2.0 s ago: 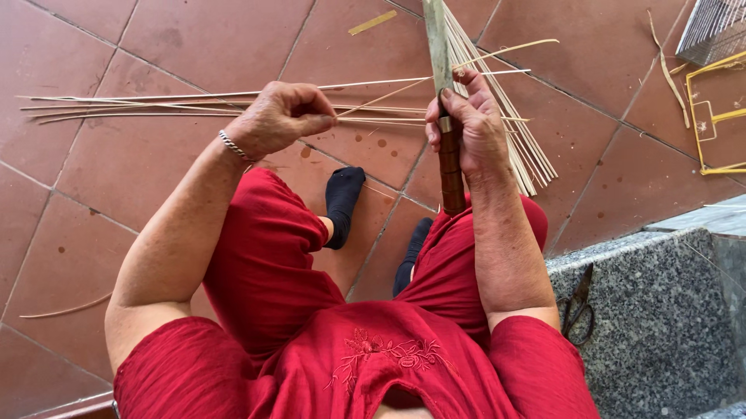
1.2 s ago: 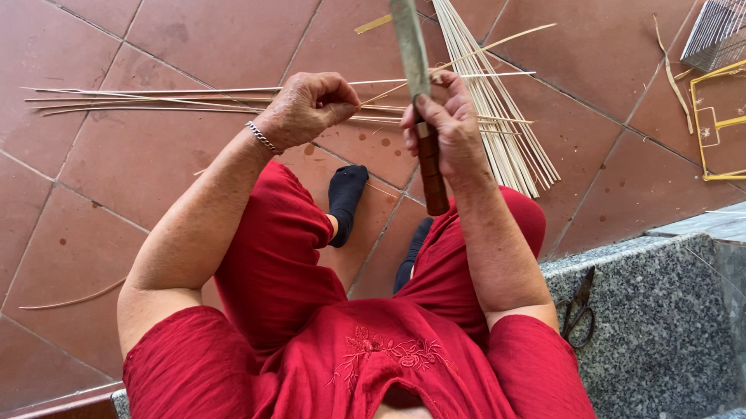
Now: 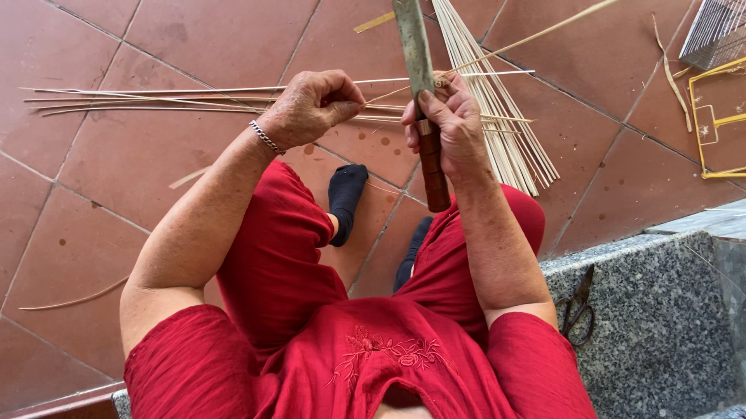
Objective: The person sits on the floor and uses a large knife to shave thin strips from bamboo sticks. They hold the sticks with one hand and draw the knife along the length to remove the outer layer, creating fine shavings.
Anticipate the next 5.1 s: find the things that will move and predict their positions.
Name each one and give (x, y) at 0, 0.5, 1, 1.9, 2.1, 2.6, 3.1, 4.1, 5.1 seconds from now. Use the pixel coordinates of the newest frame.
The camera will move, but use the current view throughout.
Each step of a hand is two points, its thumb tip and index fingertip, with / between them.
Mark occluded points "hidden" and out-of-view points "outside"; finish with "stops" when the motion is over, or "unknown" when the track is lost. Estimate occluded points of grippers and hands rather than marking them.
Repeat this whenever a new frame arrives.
large knife with wooden handle: (424, 107) (453, 104) (463, 99) (436, 107) (453, 103) (462, 96) (420, 108) (540, 89) (402, 203)
thin shaved bamboo strip: (390, 93) (395, 91) (384, 92) (385, 100) (385, 98) (371, 96) (362, 108) (102, 164) (144, 247)
left hand: (359, 110)/(359, 106) (330, 110)/(332, 106) (314, 114)/(317, 107) (351, 111)/(350, 109) (338, 110)/(335, 108) (316, 105)/(316, 102) (353, 113)/(352, 112) (217, 104)/(223, 98) (241, 167)/(241, 160)
right hand: (426, 90)/(426, 83) (455, 81)/(458, 74) (464, 74)/(468, 68) (436, 87)/(440, 83) (455, 81)/(459, 77) (465, 73)/(473, 69) (422, 94)/(425, 87) (563, 65)/(549, 57) (386, 186)/(391, 170)

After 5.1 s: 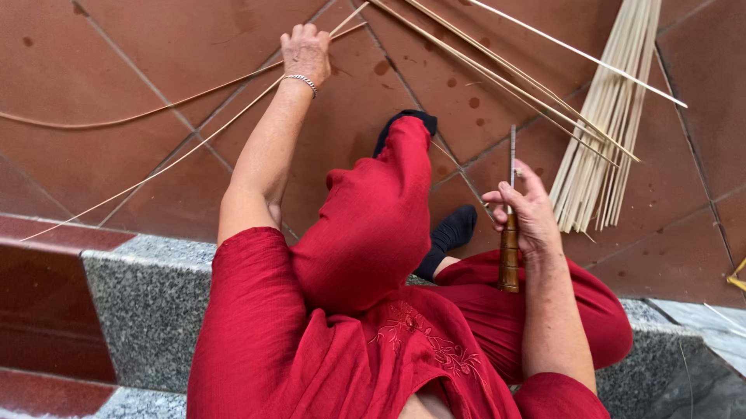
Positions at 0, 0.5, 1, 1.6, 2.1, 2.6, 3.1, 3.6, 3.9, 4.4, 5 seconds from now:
large knife with wooden handle: (511, 209) (494, 194) (515, 167) (745, 276) (696, 265) (720, 300) (683, 296) (688, 299) (687, 299) (688, 304) (679, 296)
thin shaved bamboo strip: (210, 137) (208, 239) stops
long flat bamboo strip: hidden (437, 50) (456, 5) (458, 35) (471, 111) (465, 97) (447, 104) (461, 113) (456, 115) (461, 124) (460, 125)
left hand: (322, 53)/(325, 44) (437, 64)/(442, 57) (469, 10)/(485, 6) (450, 29)/(446, 23) (643, 183)/(664, 160) (678, 194)/(668, 181) (671, 225)/(662, 207) (681, 242)/(664, 224) (683, 245)/(661, 227) (683, 249)/(662, 231) (676, 248)/(652, 232)
right hand: (506, 185)/(515, 165) (480, 178)/(494, 164) (505, 188)/(515, 157) outside outside/(716, 212) outside/(744, 244) (740, 321)/(701, 239) (737, 325)/(697, 244) (737, 328)/(693, 244) (734, 332)/(693, 249) (721, 323)/(687, 246)

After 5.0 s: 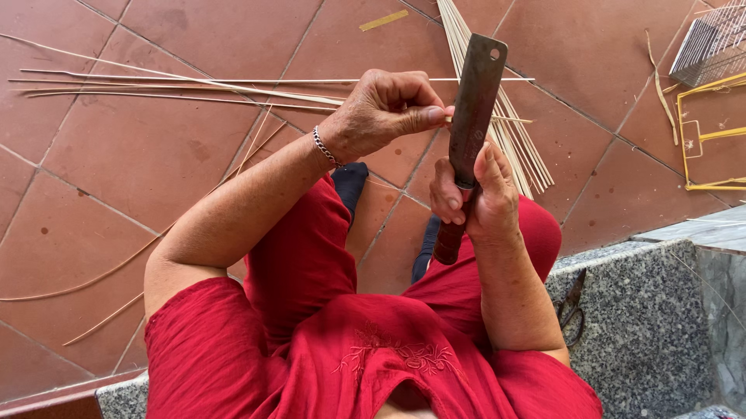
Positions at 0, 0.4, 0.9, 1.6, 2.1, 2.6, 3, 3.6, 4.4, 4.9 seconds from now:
large knife with wooden handle: (467, 148) (463, 149) (487, 142) (471, 141) (465, 142) (466, 144) (481, 134) (526, 142) (560, 156) (553, 166)
long flat bamboo strip: (233, 87) (235, 87) (248, 79) (253, 97) (265, 95) (279, 122) (286, 131) (307, 132) (319, 119) (464, 159)
left hand: (442, 116)/(438, 121) (440, 120)/(438, 123) (437, 112)/(436, 108) (451, 116)/(441, 118) (488, 126)/(486, 95) (475, 101)/(465, 98) (471, 70)/(457, 79) (533, 62)/(522, 70) (602, 68)/(583, 86) (617, 96)/(600, 80)
right hand: (495, 148)/(451, 113) (490, 147)/(448, 118) (510, 136)/(466, 121) (504, 132)/(452, 108) (490, 127)/(455, 126) (486, 118)/(458, 124) (502, 107)/(473, 107) (556, 102)/(527, 111) (587, 118)/(558, 121) (579, 130)/(553, 132)

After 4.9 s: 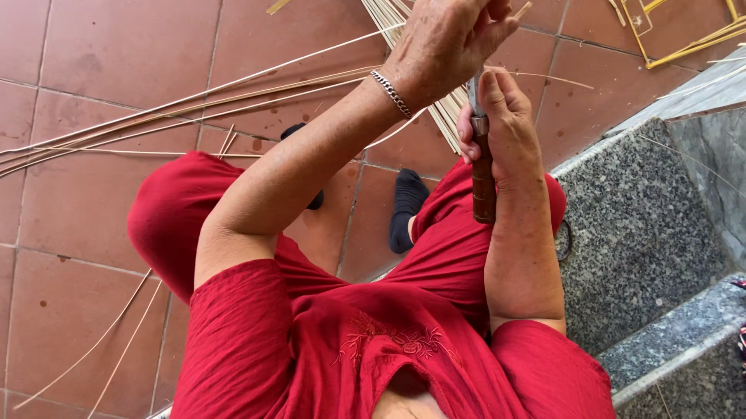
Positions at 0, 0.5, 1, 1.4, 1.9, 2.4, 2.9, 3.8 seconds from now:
large knife with wooden handle: (479, 119) (483, 104) (503, 102) (411, 128) (420, 124) (485, 110) (458, 112) (531, 99)
long flat bamboo strip: (385, 137) (396, 124) (378, 103) (380, 98) (387, 114) (439, 93) (475, 57) (385, 82)
left hand: (519, 25)/(495, 12) (364, 30)/(356, 32) (221, 41)/(219, 48) (258, 30)/(255, 25) (368, 58)/(347, 26) (440, 77)/(429, 62) (443, 53)/(440, 47) (220, 32)/(234, 29)
right hand: (492, 74)/(470, 81) (507, 69)/(471, 60) (531, 64)/(492, 58) (421, 102)/(409, 112) (428, 98)/(409, 102) (508, 83)/(476, 79) (478, 84)/(455, 93) (566, 66)/(525, 52)

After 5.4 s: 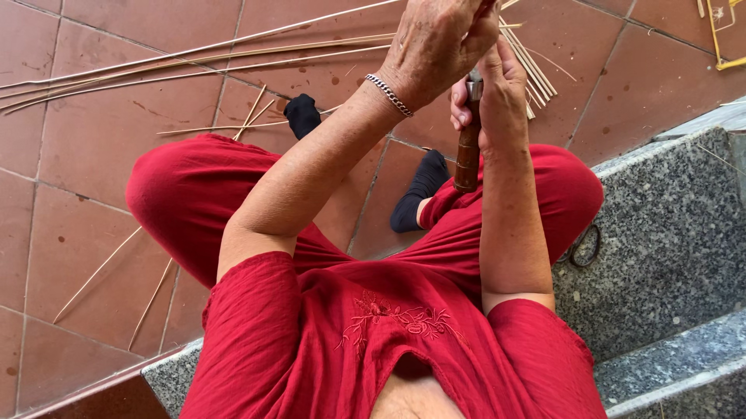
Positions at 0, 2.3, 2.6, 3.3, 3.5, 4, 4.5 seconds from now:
large knife with wooden handle: (473, 91) (463, 94) (433, 106) (421, 95) (433, 91) (461, 87) (511, 78)
long flat bamboo strip: (504, 9) (406, 68) (445, 30) (429, 38) (383, 51) (332, 56) (376, 34)
right hand: (489, 41)/(469, 39) (471, 52)/(455, 51) (440, 63)/(425, 61) (428, 66)/(411, 61) (447, 62)/(423, 52) (481, 53)/(453, 45) (542, 45)/(516, 27)

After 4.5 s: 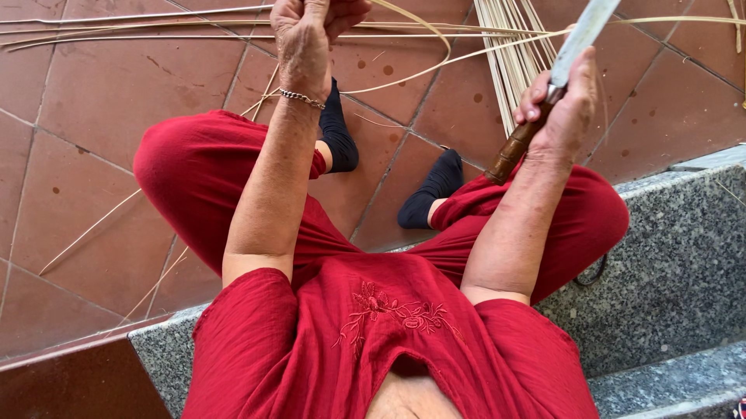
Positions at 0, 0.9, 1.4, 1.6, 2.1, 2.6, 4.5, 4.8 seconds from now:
large knife with wooden handle: (555, 88) (423, 103) (435, 95) (446, 94) (461, 91) (447, 94) (427, 115) (486, 42)
long flat bamboo strip: (425, 26) (412, 14) (377, 35) (361, 39) (358, 33) (386, 28) hidden outside
thin peeled bamboo sliver: hidden hidden hidden hidden hidden hidden (567, 132) (564, 117)
left hand: outside (421, 33)/outside (368, 19)/(373, 22) (322, 7)/(331, 13) outside/(317, 4) outside/(350, 2) outside outside
right hand: (595, 58)/(568, 35) (430, 74)/(419, 79) (448, 68)/(432, 68) (459, 67)/(441, 64) (478, 61)/(460, 58) (462, 63)/(452, 56) (421, 97)/(415, 110) (491, 24)/(474, 7)

